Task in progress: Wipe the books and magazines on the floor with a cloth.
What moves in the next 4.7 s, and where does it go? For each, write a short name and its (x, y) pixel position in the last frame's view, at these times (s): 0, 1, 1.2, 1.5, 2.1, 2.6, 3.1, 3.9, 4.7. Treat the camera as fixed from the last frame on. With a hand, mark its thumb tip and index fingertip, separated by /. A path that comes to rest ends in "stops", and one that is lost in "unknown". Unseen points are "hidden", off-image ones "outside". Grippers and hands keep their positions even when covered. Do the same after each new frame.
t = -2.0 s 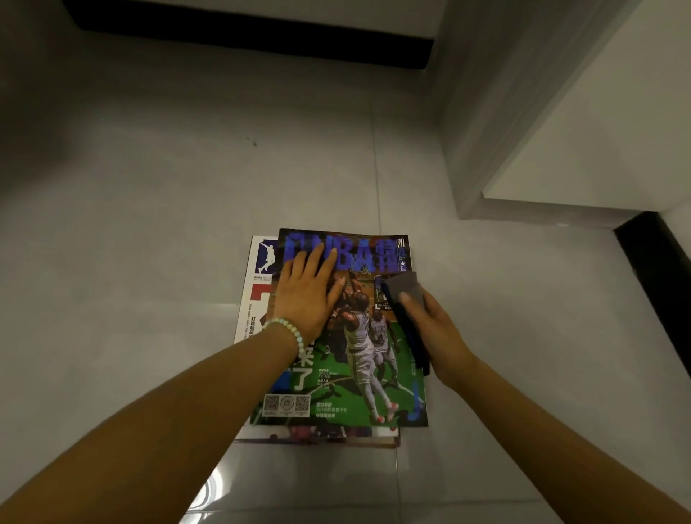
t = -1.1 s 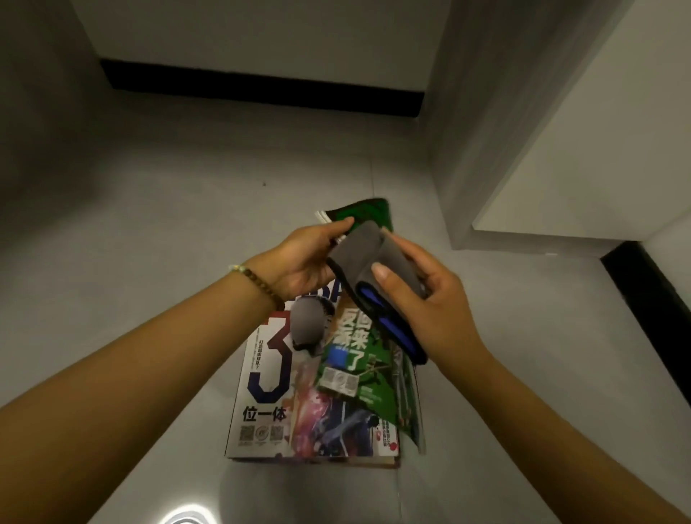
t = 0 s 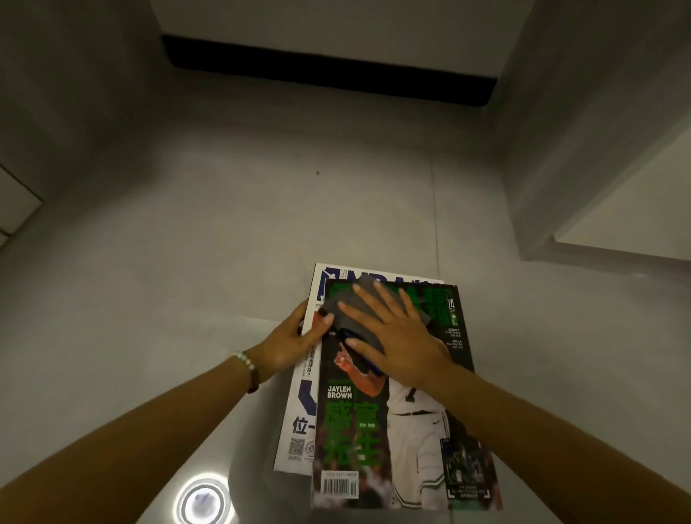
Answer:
grey and blue cloth: (369, 319) (395, 318) (360, 364) (383, 375) (413, 376) (407, 396) (442, 366) (433, 356) (451, 421)
green NBA magazine with Celtics cover: (397, 391) (396, 388) (392, 386) (394, 382) (383, 373) stops
left hand: (333, 314)/(331, 299) (332, 291)/(328, 281) (332, 293)/(332, 281) (342, 317)/(328, 284) (343, 321)/(330, 281) (337, 332)/(333, 295) (375, 319)/(372, 295) (371, 300)/(369, 276) (410, 301)/(409, 266)
right hand: (350, 337)/(343, 296) (381, 338)/(377, 305) (341, 402)/(329, 362) (369, 399)/(355, 359) (388, 382)/(383, 346) (380, 406)/(378, 368) (421, 374)/(419, 338) (413, 366)/(414, 332) (443, 438)/(437, 392)

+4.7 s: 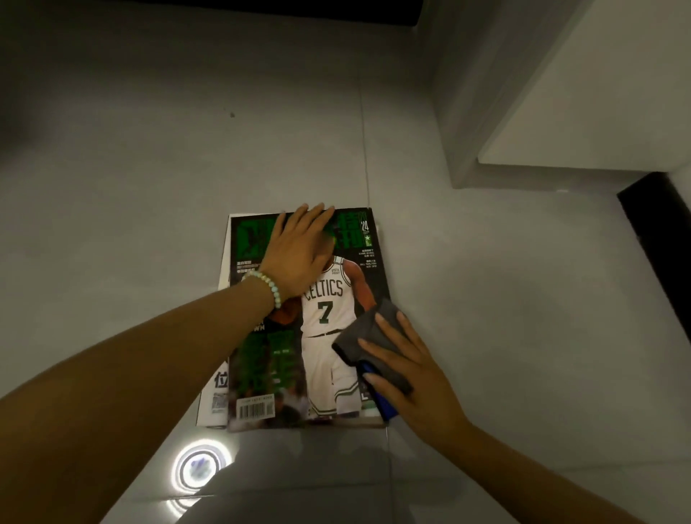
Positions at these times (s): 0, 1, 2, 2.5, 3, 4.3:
grey and blue cloth: (376, 351) (376, 286) (406, 361) (388, 341) (371, 309) hidden
green NBA magazine with Celtics cover: (307, 316) (310, 314) (307, 299) (288, 304) (267, 300) hidden
left hand: (332, 241)/(330, 205) (365, 192)/(360, 198) (368, 285)/(367, 247) (361, 225)/(341, 244) (307, 216)/(317, 236) unknown
right hand: (367, 368)/(363, 327) (367, 264)/(372, 239) (402, 340)/(405, 311) (380, 308)/(381, 281) (371, 270)/(369, 254) unknown

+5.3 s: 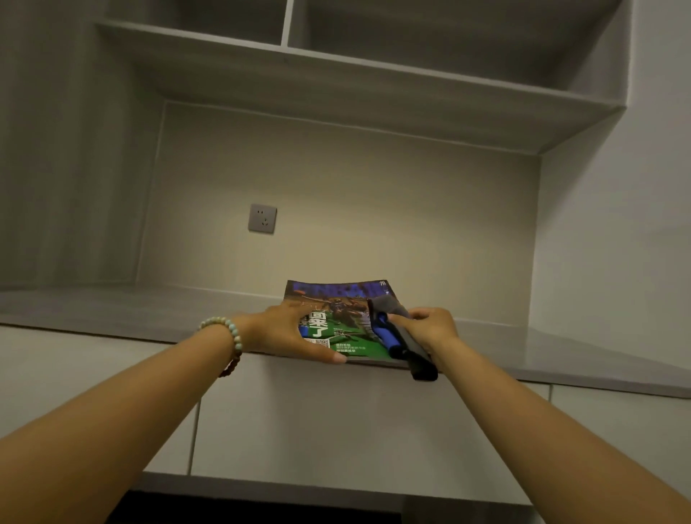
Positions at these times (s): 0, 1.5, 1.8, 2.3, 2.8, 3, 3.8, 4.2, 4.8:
grey and blue cloth: (401, 342) outside outside outside outside outside outside outside hidden
left hand: (344, 355)/(341, 330) outside outside outside outside outside outside outside outside
right hand: (385, 313)/(394, 318) outside outside outside outside outside outside outside unknown

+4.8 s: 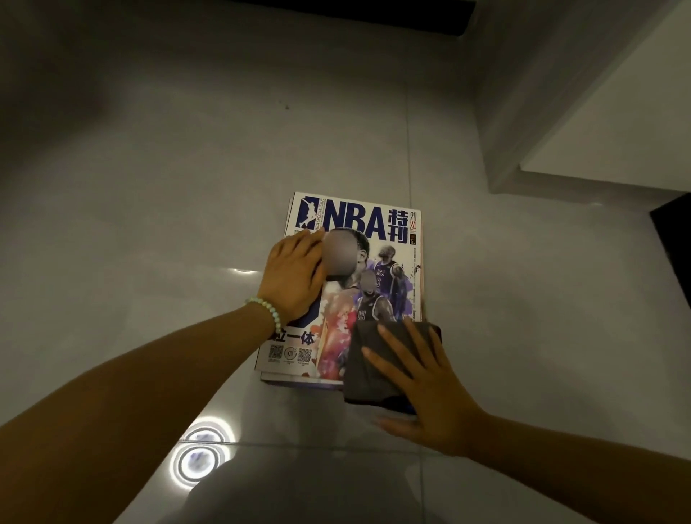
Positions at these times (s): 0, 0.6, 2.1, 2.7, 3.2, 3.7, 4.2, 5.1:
grey and blue cloth: (387, 363) (385, 270) (429, 263) (450, 253) (407, 240) (422, 211) (353, 245) (327, 255)
white NBA magazine with big 3 and purple Clippers cover: (345, 290) (345, 290) (351, 290) (376, 292) (353, 298) (379, 298) (368, 305) (365, 298)
left hand: (328, 259)/(325, 237) (318, 235)/(314, 208) (360, 258)/(335, 217) (402, 220)/(384, 218) (370, 190)/(381, 211) (338, 191)/(345, 217) (311, 231)/(302, 204) (305, 205)/(313, 196)
right hand: (368, 411)/(367, 344) (354, 285)/(361, 247) (427, 249)/(426, 254) (454, 238)/(443, 242) (401, 234)/(395, 225) (419, 201)/(415, 189) (345, 264)/(343, 222) (326, 271)/(318, 243)

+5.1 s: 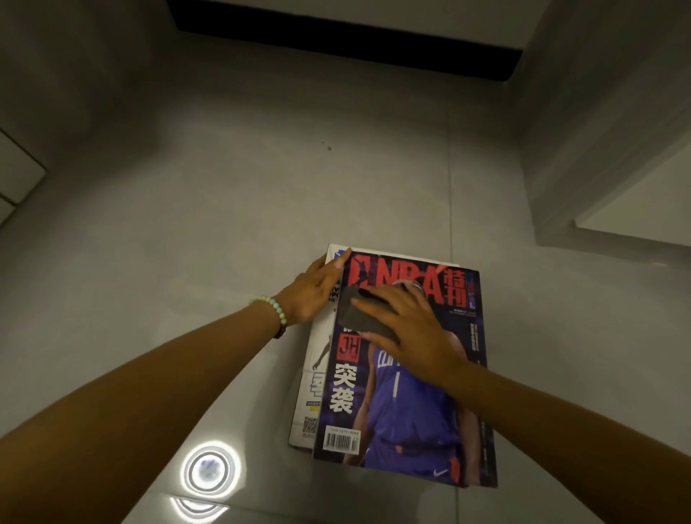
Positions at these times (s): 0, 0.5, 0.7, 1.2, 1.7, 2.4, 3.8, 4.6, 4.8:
grey and blue cloth: (365, 309) (388, 339) (367, 372) (377, 448) (457, 408) (449, 329) (475, 358) (483, 455) (503, 417)
left hand: (347, 256)/(353, 244) (358, 291)/(352, 252) (361, 322)/(358, 278) (374, 336)/(372, 293) (400, 334)/(394, 298) (397, 294)/(394, 256) (448, 337)/(444, 298) (451, 357)/(446, 315) (452, 344)/(442, 308)
right hand: (364, 327)/(356, 294) (387, 358)/(377, 321) (366, 398)/(354, 354) (377, 470)/(356, 423) (461, 428)/(453, 386) (448, 335)/(445, 302) (471, 363)/(479, 334) (473, 471)/(483, 430) (495, 416)/(499, 379)

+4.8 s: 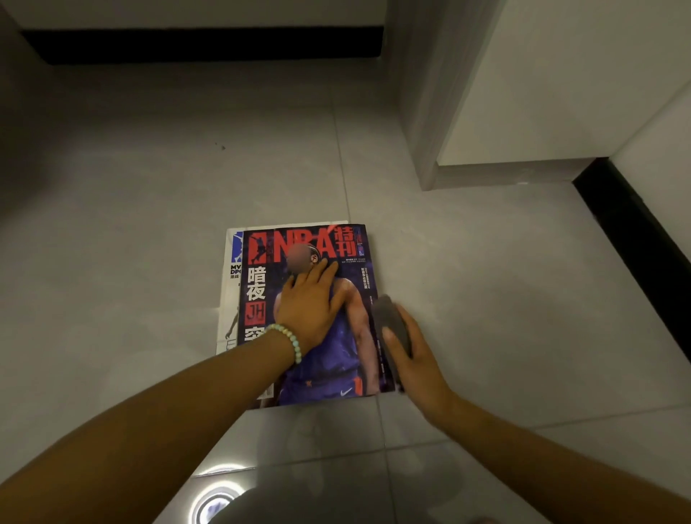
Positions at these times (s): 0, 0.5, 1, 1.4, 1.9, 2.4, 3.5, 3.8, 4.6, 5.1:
grey and blue cloth: (391, 330) (315, 299) (379, 131) hidden hidden hidden outside (289, 149) (263, 239) (237, 250)
white NBA magazine with big 3 and purple Clippers cover: (309, 313) (271, 321) (245, 115) hidden hidden hidden hidden hidden hidden hidden
left hand: (343, 285)/(334, 258) (312, 234)/(319, 261) outside/(247, 17) unknown
right hand: (381, 330)/(386, 302) (300, 284)/(306, 273) (360, 109)/(365, 104) unknown

